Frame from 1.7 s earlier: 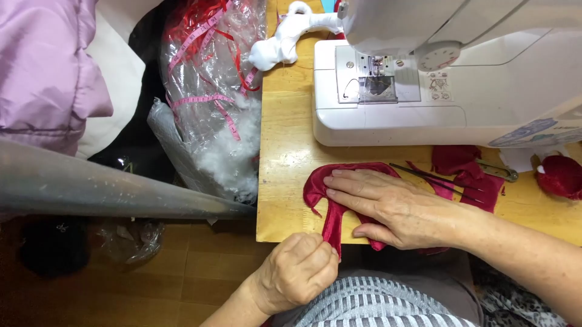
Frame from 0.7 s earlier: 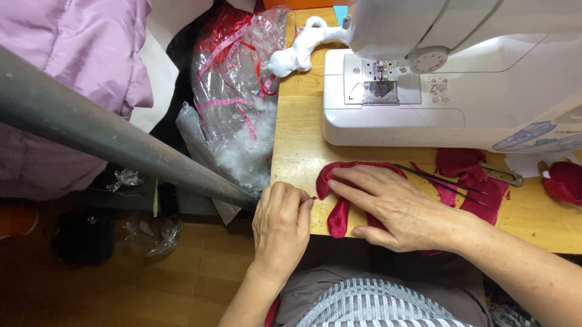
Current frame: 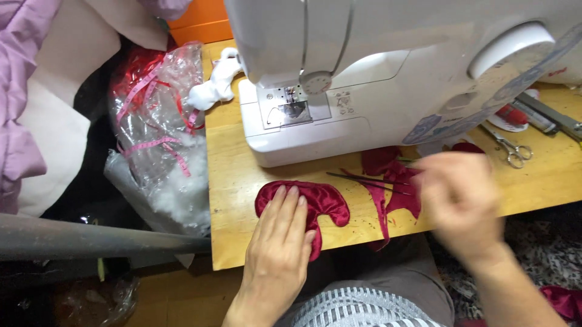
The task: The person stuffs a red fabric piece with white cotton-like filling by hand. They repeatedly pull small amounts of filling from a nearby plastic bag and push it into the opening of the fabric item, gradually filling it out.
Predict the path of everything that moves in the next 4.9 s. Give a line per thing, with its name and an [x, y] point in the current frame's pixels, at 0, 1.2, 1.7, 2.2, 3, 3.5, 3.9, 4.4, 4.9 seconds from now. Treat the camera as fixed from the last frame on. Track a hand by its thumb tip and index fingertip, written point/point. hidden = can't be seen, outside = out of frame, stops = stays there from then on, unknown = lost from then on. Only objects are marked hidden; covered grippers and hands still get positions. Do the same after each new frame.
red satin toy body: [309, 200] [286, 231] [285, 232] [292, 236] [295, 233] [300, 234] [299, 235] [301, 237] [295, 238]
round red toy head with white ears: [467, 150] [286, 184] [284, 190] [288, 190] [300, 185] [300, 196] [295, 196] [292, 197] [292, 201]
left hand: [312, 230]/[303, 199] [306, 268]/[293, 232] [297, 256]/[284, 230] [278, 215]/[275, 218] [281, 213]/[278, 219] [280, 214]/[282, 220] [286, 213]/[278, 216] [293, 219]/[281, 216] [271, 225]/[261, 220]
right hand: [432, 176]/[418, 172] [293, 198]/[289, 170] [289, 205]/[289, 179] [294, 200]/[295, 181] [304, 193]/[306, 174] [304, 212]/[307, 190] [300, 209]/[303, 191] [296, 215]/[294, 189] [304, 227]/[299, 191]

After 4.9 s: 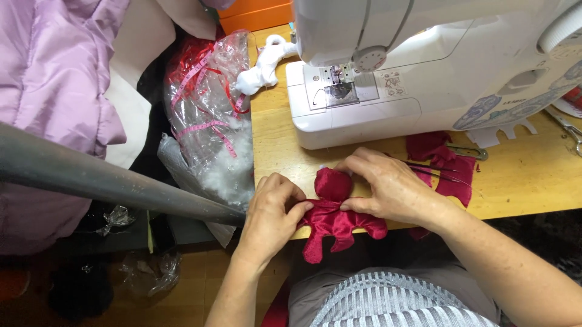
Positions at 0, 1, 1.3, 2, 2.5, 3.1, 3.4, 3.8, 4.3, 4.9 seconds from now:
red satin toy body: [335, 220] [335, 217] [345, 219] [342, 196] [331, 193] [338, 197] [333, 201] [323, 177] [317, 182] [318, 189]
round red toy head with white ears: [333, 183] [409, 159] [427, 143] [462, 147] stops
left hand: [311, 206]/[302, 201] [312, 200]/[314, 201] [335, 197]/[336, 197] [334, 189]/[332, 197] [318, 179]/[316, 187] [322, 184]/[322, 188] [325, 186]/[324, 193] [328, 197]/[327, 200] [176, 299]/[197, 268] [218, 139]/[214, 122]
right hand: [343, 209]/[340, 175] [411, 168]/[413, 146] [434, 157]/[434, 146] [345, 193]/[345, 189] [334, 177]/[334, 174] [345, 181]/[349, 166] [335, 183]/[341, 184] [333, 182]/[330, 175] [332, 180]/[319, 181] [331, 186]/[317, 187]

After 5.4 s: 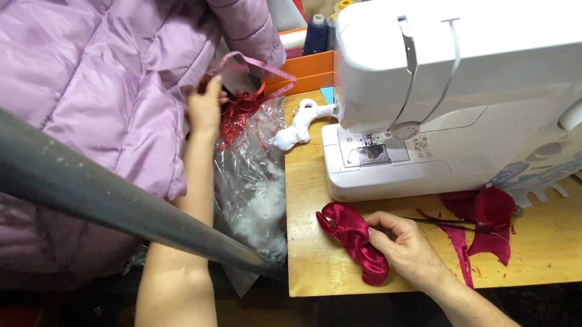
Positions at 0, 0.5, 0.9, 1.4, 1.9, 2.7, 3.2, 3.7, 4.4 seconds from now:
red satin toy body: [354, 239] [351, 239] [358, 238] [359, 239] [367, 245] [368, 241] [413, 209] [421, 196] [425, 189]
pink measuring tape: [241, 62] [259, 118] stops
clump of white fiber filling: [261, 211] [261, 211] [270, 213] [245, 216] [182, 281] [272, 316] [386, 274] [408, 291] [424, 276]
left hand: [217, 78]/[215, 75] [258, 170]/[259, 161] [266, 208]/[268, 197] [231, 223]/[231, 209] [181, 262]/[169, 240] [291, 290]/[253, 220] [367, 251]/[357, 238] [408, 241]/[398, 208] [397, 221]/[411, 209]
right hand: [366, 231]/[351, 229] [361, 229]/[355, 221] [368, 225]/[360, 221] [374, 227]/[369, 220] [377, 236]/[372, 235] [379, 233]/[376, 231] [413, 219]/[406, 214] [405, 226]/[406, 215] [428, 214]/[417, 221]

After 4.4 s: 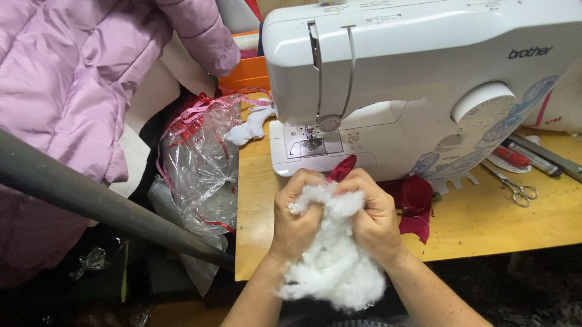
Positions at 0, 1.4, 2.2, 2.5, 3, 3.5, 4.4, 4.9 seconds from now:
red satin toy body: [340, 172] [334, 197] [402, 168] [400, 166] [396, 168] [373, 172] [380, 165] [375, 164]
clump of white fiber filling: [334, 245] [208, 204] [373, 223] [367, 220] [365, 219] [358, 230] [351, 244] [350, 246]
left hand: [319, 201]/[328, 189] [194, 213]/[164, 166] [385, 208]/[375, 174] [377, 198]/[372, 185] [370, 198]/[368, 185] [356, 203]/[352, 199] [361, 180]/[361, 180] [363, 181]/[361, 181]
right hand: [343, 193]/[333, 200] [322, 228]/[312, 223] [384, 207]/[405, 178] [387, 204]/[395, 183] [383, 211]/[386, 194] [387, 173]/[389, 167] [370, 187]/[382, 180] [376, 177]/[376, 173]

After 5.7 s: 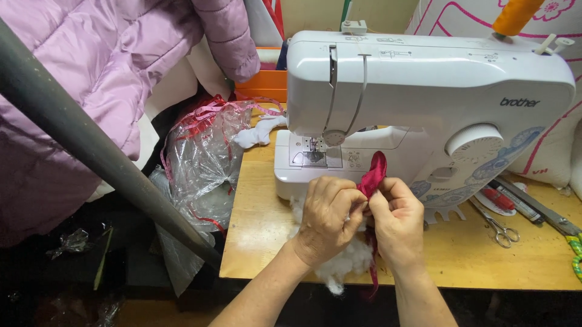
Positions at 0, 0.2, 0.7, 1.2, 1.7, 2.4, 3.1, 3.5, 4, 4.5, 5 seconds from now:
red satin toy body: [371, 180] [373, 185] [367, 186] [351, 191] [385, 172] [381, 176] [381, 176] [371, 176] stops
clump of white fiber filling: [342, 257] [338, 234] [333, 229] [286, 185] [343, 228] [337, 231] [336, 239] [332, 235] [332, 242] [330, 233] [329, 237]
left hand: [361, 203]/[360, 199] [342, 217]/[325, 185] [323, 207]/[320, 187] [294, 183]/[278, 166] [361, 223]/[357, 179] [358, 195]/[351, 188] [352, 202]/[370, 193] [350, 196]/[345, 181] [337, 195]/[347, 196] [355, 191]/[346, 172] [344, 184]/[339, 165]
right hand: [370, 189]/[366, 192] [375, 200]/[372, 198] [368, 189]/[362, 190] [364, 188]/[360, 188] [367, 190]/[366, 191] [361, 197]/[357, 195] [365, 190]/[365, 191] [360, 198]/[359, 199] stops

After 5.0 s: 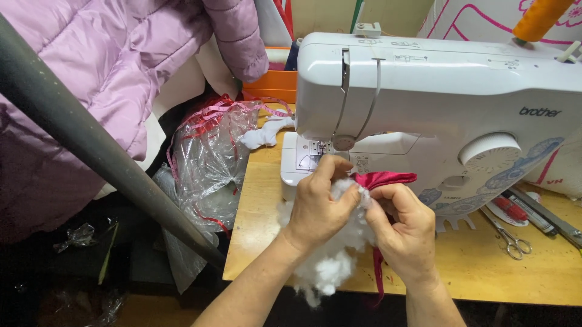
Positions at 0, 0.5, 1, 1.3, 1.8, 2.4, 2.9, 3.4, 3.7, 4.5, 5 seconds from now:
red satin toy body: [379, 180] [385, 172] [377, 173] [375, 175] [390, 169] [378, 175] [383, 172] [367, 168] [378, 170] [384, 170] [365, 166]
clump of white fiber filling: [338, 241] [337, 239] [338, 238] [334, 241] [334, 241] [335, 239] [331, 241] [328, 247] [328, 249] [335, 235] [334, 240]
left hand: [355, 187]/[350, 168] [344, 192]/[360, 176] [355, 193]/[354, 184] [348, 181]/[339, 173] [359, 195]/[373, 180] [348, 187]/[343, 180] [351, 195]/[365, 185] [356, 187]/[358, 180] [355, 191]/[366, 193] [358, 191]/[361, 163] [355, 186]/[352, 176]
right hand: [366, 200]/[368, 201] [374, 194]/[374, 194] [372, 199]/[369, 200] [365, 194]/[363, 195] [378, 188]/[377, 190] [362, 195]/[363, 198] [370, 197]/[369, 197] [366, 195]/[364, 196] [375, 195]/[374, 195] [371, 191]/[370, 191] [366, 196]/[366, 197]

